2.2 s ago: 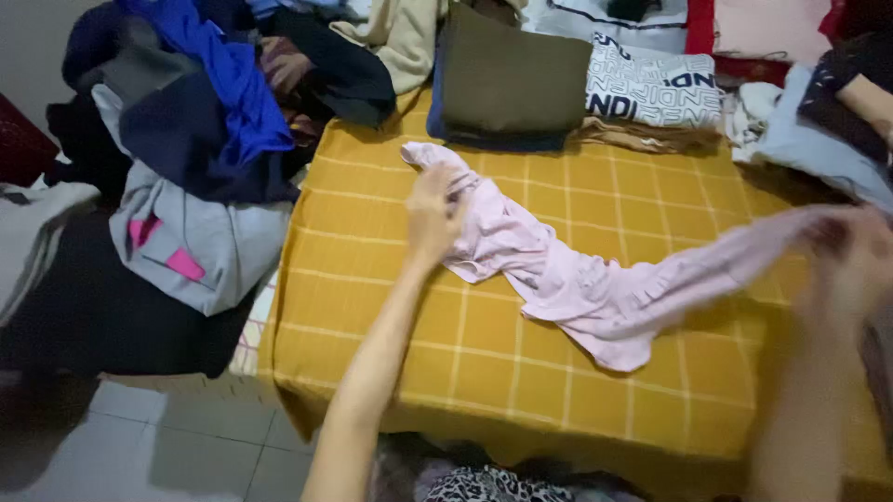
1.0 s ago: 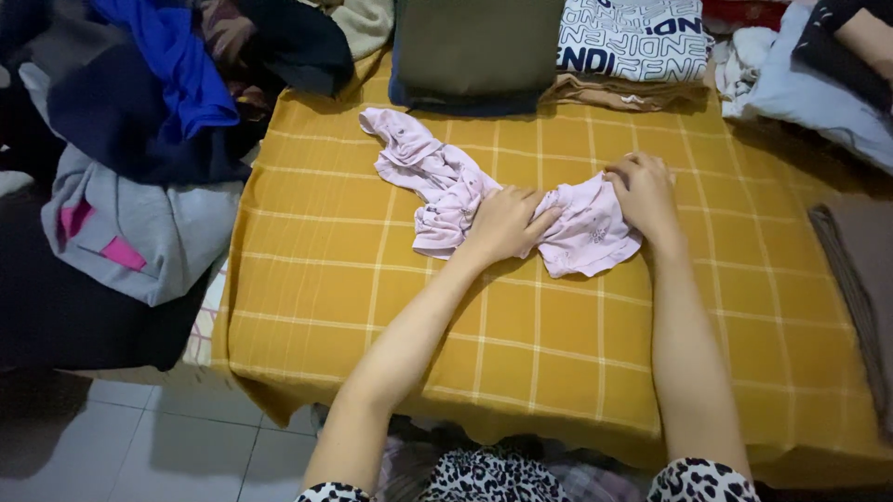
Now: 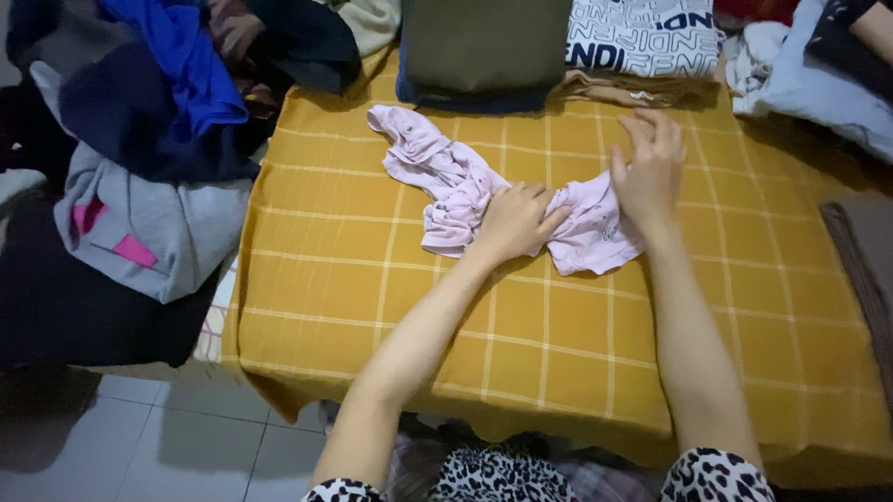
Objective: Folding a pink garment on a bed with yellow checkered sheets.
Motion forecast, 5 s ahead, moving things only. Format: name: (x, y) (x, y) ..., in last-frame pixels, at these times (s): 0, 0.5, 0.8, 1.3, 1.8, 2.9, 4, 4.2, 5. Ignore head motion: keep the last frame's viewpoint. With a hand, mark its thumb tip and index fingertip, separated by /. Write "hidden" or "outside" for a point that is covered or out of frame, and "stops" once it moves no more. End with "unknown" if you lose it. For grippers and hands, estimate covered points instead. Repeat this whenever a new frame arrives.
pink printed garment: (502, 212) (509, 217) (500, 212) (497, 216) (502, 220) (515, 219) (528, 226) (531, 224) (556, 212)
folded stack with olive top: (481, 50) (485, 39) (477, 35) (477, 41) (489, 31) (476, 40) stops
left hand: (569, 212)/(549, 207) (558, 234)/(561, 201) (556, 234)/(554, 199) (559, 239)/(561, 204) (559, 247)/(562, 209) (575, 236)/(559, 209) (509, 169)/(524, 174) (446, 155)/(454, 148) (455, 183)/(449, 189)
right hand: (611, 150)/(621, 130) (488, 88)/(465, 56) (489, 78)/(460, 46) (459, 88)/(427, 48) (463, 62)/(429, 27) (628, 80)/(620, 41) (616, 202)/(611, 194) (699, 178)/(696, 178) (812, 171)/(796, 168)

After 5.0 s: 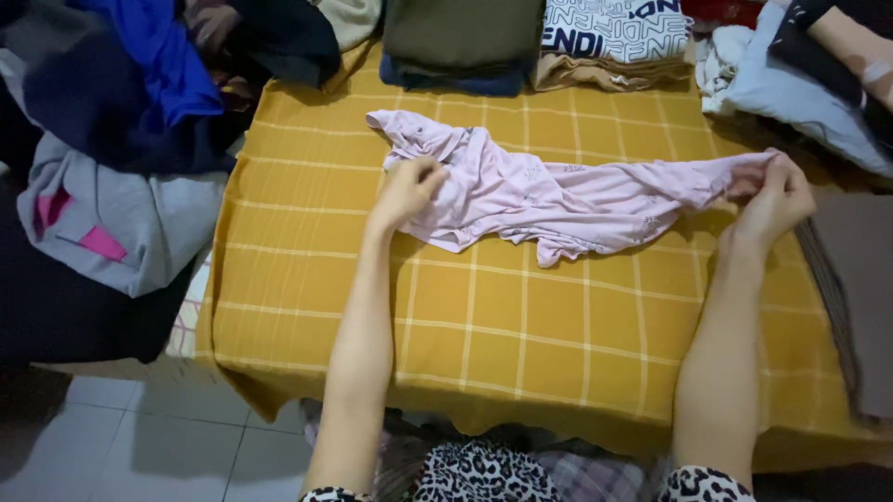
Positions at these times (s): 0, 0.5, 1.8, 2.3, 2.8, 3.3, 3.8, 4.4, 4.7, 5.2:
pink printed garment: (544, 199) (531, 194) (531, 192) (531, 192) (533, 193) (532, 193) (533, 193) (533, 191) (530, 181) (539, 174)
left hand: (446, 173)/(441, 180) (394, 133)/(408, 120) (476, 172)/(473, 168) (478, 173)/(475, 169) (478, 174)/(476, 168) (478, 174)/(476, 169) (479, 174)/(477, 169) (448, 151)/(457, 142) (396, 128)/(400, 109) (427, 137)/(425, 108)
right hand: (781, 155)/(767, 153) (548, 219)/(566, 183) (546, 218)/(560, 198) (544, 224)/(556, 197) (550, 216)/(557, 195) (553, 214)/(559, 198) (553, 214)/(559, 197) (567, 207)/(561, 185) (599, 202)/(597, 177) (673, 182)/(667, 162)

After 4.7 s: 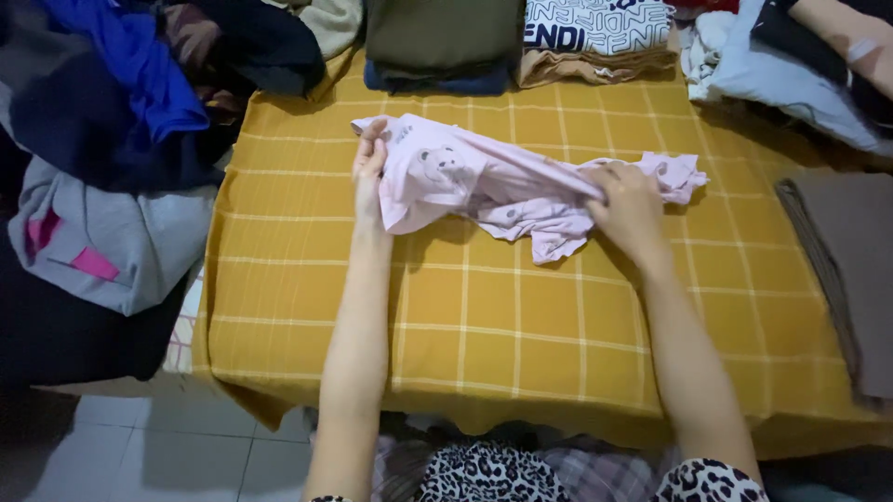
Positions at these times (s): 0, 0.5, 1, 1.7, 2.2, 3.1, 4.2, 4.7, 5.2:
pink printed garment: (519, 184) (527, 178) (528, 193) (546, 186) (552, 240) (545, 253) (545, 253) (541, 249) (536, 249)
left hand: (381, 139)/(384, 119) (412, 147)/(408, 117) (591, 283)/(600, 268) (403, 155)/(402, 148) (437, 163)/(431, 148) (487, 216)/(485, 202) (512, 251)/(501, 240) (489, 211)/(501, 190) (498, 202)/(502, 194)
right hand: (589, 201)/(586, 176) (662, 178)/(655, 158) (553, 204)/(562, 174) (679, 163)/(673, 164) (655, 150)/(661, 138) (537, 242)/(524, 230) (540, 230)/(550, 213) (539, 196)/(534, 193) (518, 201)/(519, 201)

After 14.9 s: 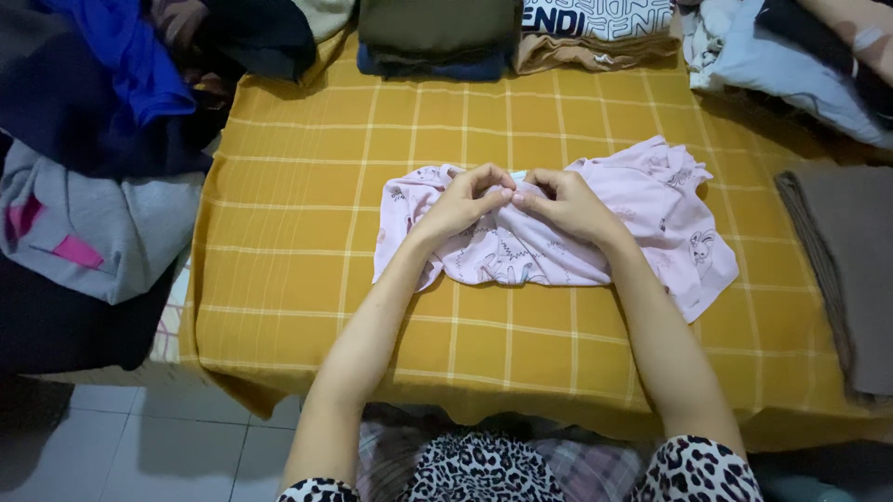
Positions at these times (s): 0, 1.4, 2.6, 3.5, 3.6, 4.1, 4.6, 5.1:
pink printed garment: (544, 237) (543, 237) (534, 230) (486, 239) (483, 239) (461, 212) stops
left hand: (511, 196)/(513, 190) (510, 195)/(513, 190) (570, 214)/(542, 195) (355, 266)/(346, 216) (355, 261)/(343, 212) (280, 188)/(229, 151) (417, 300)/(426, 256) (426, 306)/(419, 244)
right hand: (515, 201)/(519, 202) (514, 199)/(522, 202) (625, 275)/(620, 275) (639, 213)/(646, 185) (630, 212)/(637, 189) (636, 131)/(634, 125) (644, 189)/(643, 224) (632, 183)/(631, 180)

